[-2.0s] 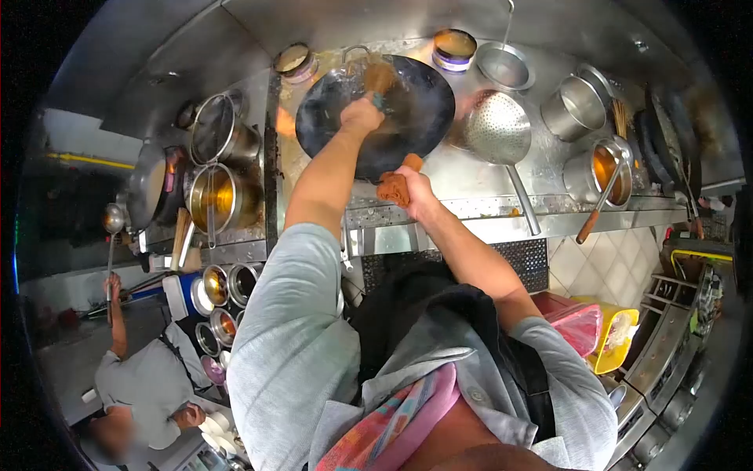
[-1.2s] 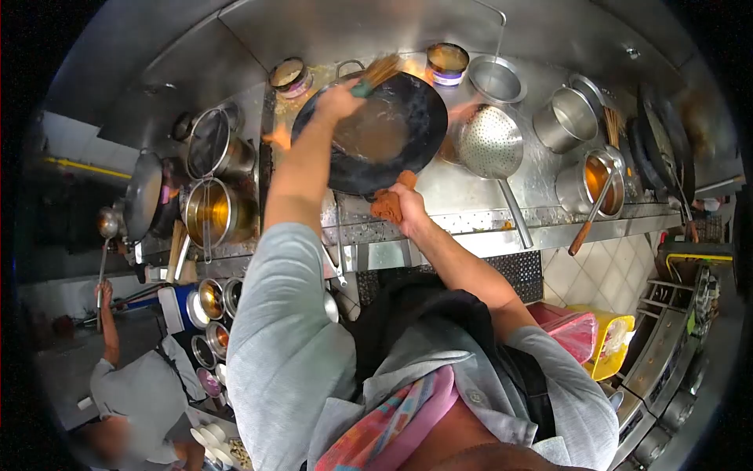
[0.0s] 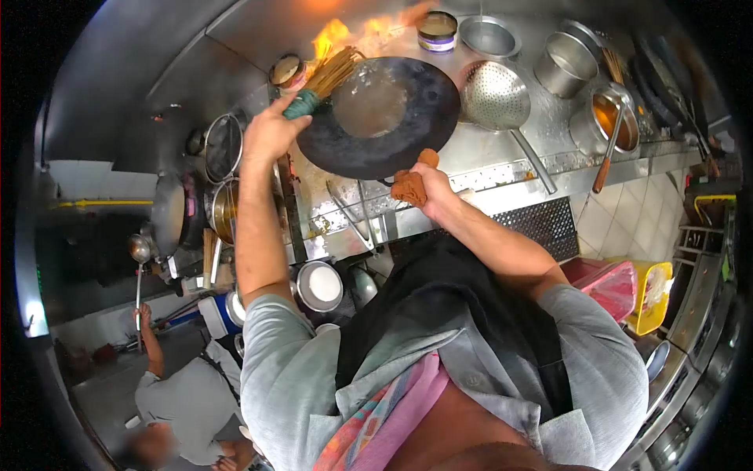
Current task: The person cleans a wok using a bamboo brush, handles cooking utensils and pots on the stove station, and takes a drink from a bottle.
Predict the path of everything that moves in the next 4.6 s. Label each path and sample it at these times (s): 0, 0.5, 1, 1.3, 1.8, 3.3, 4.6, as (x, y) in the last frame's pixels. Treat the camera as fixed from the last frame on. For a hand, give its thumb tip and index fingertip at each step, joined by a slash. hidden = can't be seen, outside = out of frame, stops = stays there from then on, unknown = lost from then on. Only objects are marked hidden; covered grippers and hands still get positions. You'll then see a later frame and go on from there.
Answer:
black wok: (378, 118) (389, 138) (404, 130) (404, 138) (364, 120) (404, 101) (371, 106)
bamboo brush with green handle: (321, 85) (322, 117) (365, 99) (340, 116) (301, 202) (331, 219) (331, 219)
orange-brown cloth: (411, 185) (396, 195) (421, 214) (415, 221) (387, 178) (461, 213) (461, 213)
steel ladle with wooden handle: (613, 137) (613, 137) (613, 137) (613, 137) (613, 137) (607, 120) (517, 87)
left hand: (306, 118)/(293, 95) (287, 144)/(296, 109) (328, 135)/(342, 100) (310, 162)/(315, 117) (322, 225)/(304, 221) (418, 291)/(417, 287) (401, 169)/(392, 159)
right hand: (410, 168)/(407, 167) (408, 178)/(392, 179) (426, 189)/(403, 196) (415, 198)/(404, 211) (382, 164)/(375, 169) (594, 138)/(593, 138) (563, 103)/(543, 108)

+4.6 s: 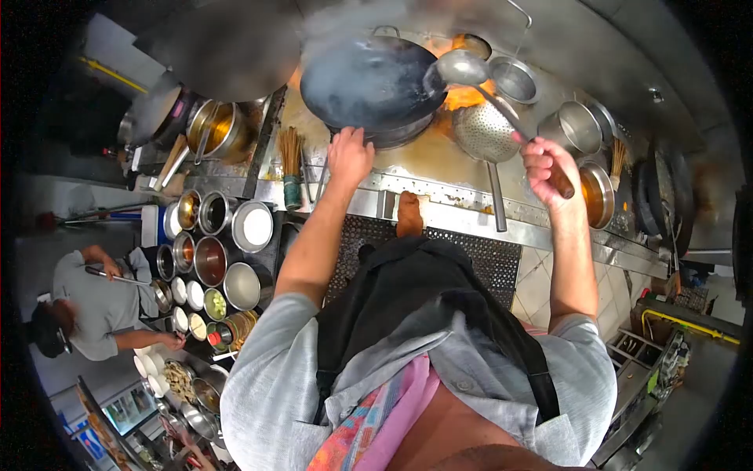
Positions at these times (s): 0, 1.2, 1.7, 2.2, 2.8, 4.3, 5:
steel ladle with wooden handle: (506, 115) (532, 114) (538, 100) (521, 98) hidden (581, 214) (580, 207)
left hand: (369, 143)/(365, 132) (347, 336)/(345, 335) (349, 343)/(350, 343) (323, 277)/(322, 272) (287, 220)/(287, 214) (305, 199)/(285, 187) (305, 195)/(286, 181)
right hand: (540, 141)/(519, 138) (528, 128)/(528, 129) (546, 98)/(547, 97) (551, 110)/(527, 103) (382, 148)/(381, 147) (570, 223)/(567, 225) (496, 213)/(502, 201)

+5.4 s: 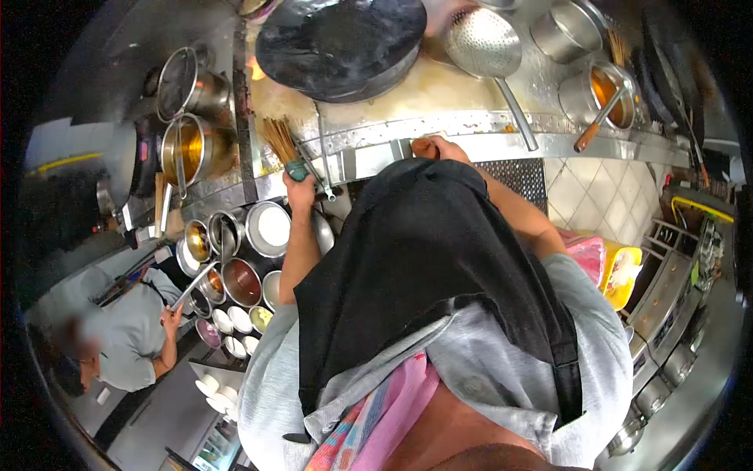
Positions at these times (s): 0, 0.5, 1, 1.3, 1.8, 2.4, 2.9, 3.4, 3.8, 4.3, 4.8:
black wok: (340, 42) (340, 42) (340, 42) (347, 29) (349, 29) (346, 29) (343, 32) (344, 31) (348, 26) stops
bamboo brush with green handle: (286, 150) (256, 146) (339, 56) (364, 25) (375, 25) (383, 32) (364, 23) (351, 25) (368, 49) (369, 49) (360, 39)
left hand: (312, 176)/(287, 172) (281, 172)/(264, 171) (310, 84)/(307, 55) (351, 48)/(347, 33) (357, 50)/(358, 30) (359, 60)/(360, 37) (348, 52)/(346, 29) (334, 50)/(337, 29) (332, 75)/(342, 46) (332, 84)/(340, 56) (342, 74)/(350, 51)
right hand: (426, 163)/(427, 141) (437, 149)/(441, 129) (344, 103)/(344, 84) (344, 93)/(351, 97) (342, 95)/(349, 98) (343, 93)/(352, 95) (346, 95)/(355, 96) (349, 95)/(359, 97) (360, 92)/(367, 93) (365, 90)/(375, 90) (352, 94)/(361, 95)

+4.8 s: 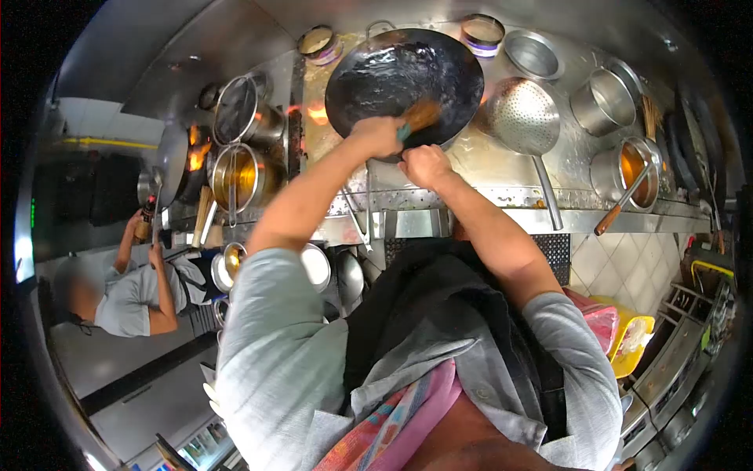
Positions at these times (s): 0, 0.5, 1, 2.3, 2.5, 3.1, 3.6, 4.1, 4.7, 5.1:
black wok: (405, 92) (407, 95) (406, 96) (409, 118) (403, 119) (448, 91) (408, 124) (397, 93) stops
bamboo brush with green handle: (415, 119) (402, 101) (397, 109) (295, 153) (322, 185) (331, 194) stops
steel ladle with wooden handle: (628, 193) (628, 193) (628, 193) (628, 193) (628, 193) (628, 193) (628, 193) (628, 193) (628, 193) (618, 154)
left hand: (396, 147)/(404, 123) (397, 131)/(393, 118) (386, 132)/(384, 124) (313, 190)/(290, 179) (341, 216)/(317, 204) (349, 254)/(346, 244) (400, 305)/(399, 299) (371, 317)/(372, 311) (375, 274)/(377, 267) (400, 260)/(402, 255)
right hand: (402, 166)/(410, 167) (398, 167)/(407, 168) (396, 169)/(405, 170) (408, 192)/(424, 191) (394, 181)/(416, 184) (508, 142)/(514, 162) (426, 197)/(445, 190) (391, 173)/(399, 166) (617, 226)/(616, 232) (586, 193)/(585, 188)

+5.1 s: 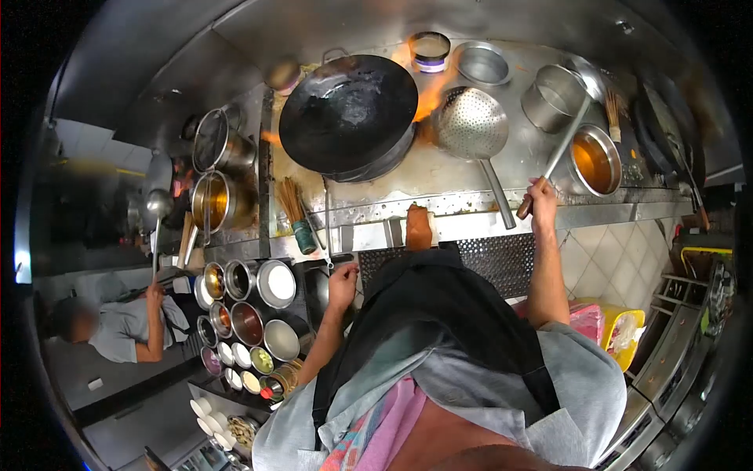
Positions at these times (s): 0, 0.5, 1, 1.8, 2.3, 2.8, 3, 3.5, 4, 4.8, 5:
black wok: (348, 114) (348, 114) (348, 114) (348, 114) (348, 114) (348, 114) (348, 114) (356, 114) (359, 134) (359, 113) (354, 120)
bamboo brush with green handle: (295, 215) (295, 215) (295, 215) (292, 207) (276, 200) (341, 125) (369, 114) (366, 125) (264, 186) (294, 218) (294, 218)
steel ladle with wooden handle: (565, 141) (498, 89) (502, 80) (421, 157) (591, 186) (583, 185) stops
left hand: (353, 270)/(356, 265) (367, 302)/(369, 298) (369, 278)/(369, 274) (308, 231)/(287, 218) (294, 226)/(276, 219) (328, 144)/(325, 130) (359, 140)/(357, 124) (349, 153)/(346, 138) (269, 221)/(250, 212) (337, 310)/(333, 300) (368, 340)/(366, 333)
right hand: (533, 186)/(532, 181) (496, 104)/(497, 110) (527, 91)/(510, 91) (448, 214)/(445, 203) (567, 208)/(567, 209) (462, 159)/(473, 138) (341, 185)/(333, 165) (343, 180)/(354, 176) (352, 198)/(366, 195) (342, 163)/(361, 159) (341, 191)/(355, 182)

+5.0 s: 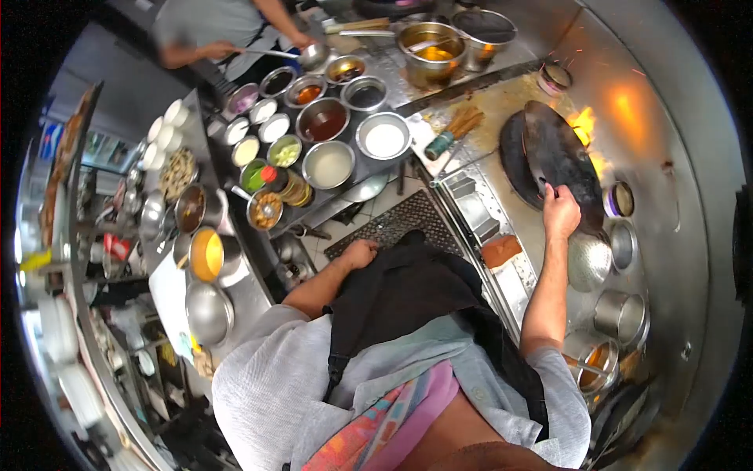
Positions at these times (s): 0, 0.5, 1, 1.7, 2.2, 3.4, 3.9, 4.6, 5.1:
steel ladle with wooden handle: (587, 366) (587, 366) (587, 366) (587, 366) (587, 366) (588, 366) (643, 319) (645, 281) (645, 285)
left hand: (374, 254)/(377, 248) (337, 296)/(337, 292) (303, 278)/(301, 271) (311, 267)/(310, 261) (306, 266)/(304, 258) (360, 233)/(366, 232) (402, 249)/(403, 245) (420, 245)/(419, 245) (408, 246)/(405, 251)
right hand: (548, 184)/(557, 193) (533, 172)/(544, 168) (490, 270)/(486, 263) (481, 265)/(478, 261) (510, 251)/(506, 245) (572, 371)/(565, 358) (622, 322)/(622, 320) (615, 309)/(623, 300) (618, 309)/(627, 302)

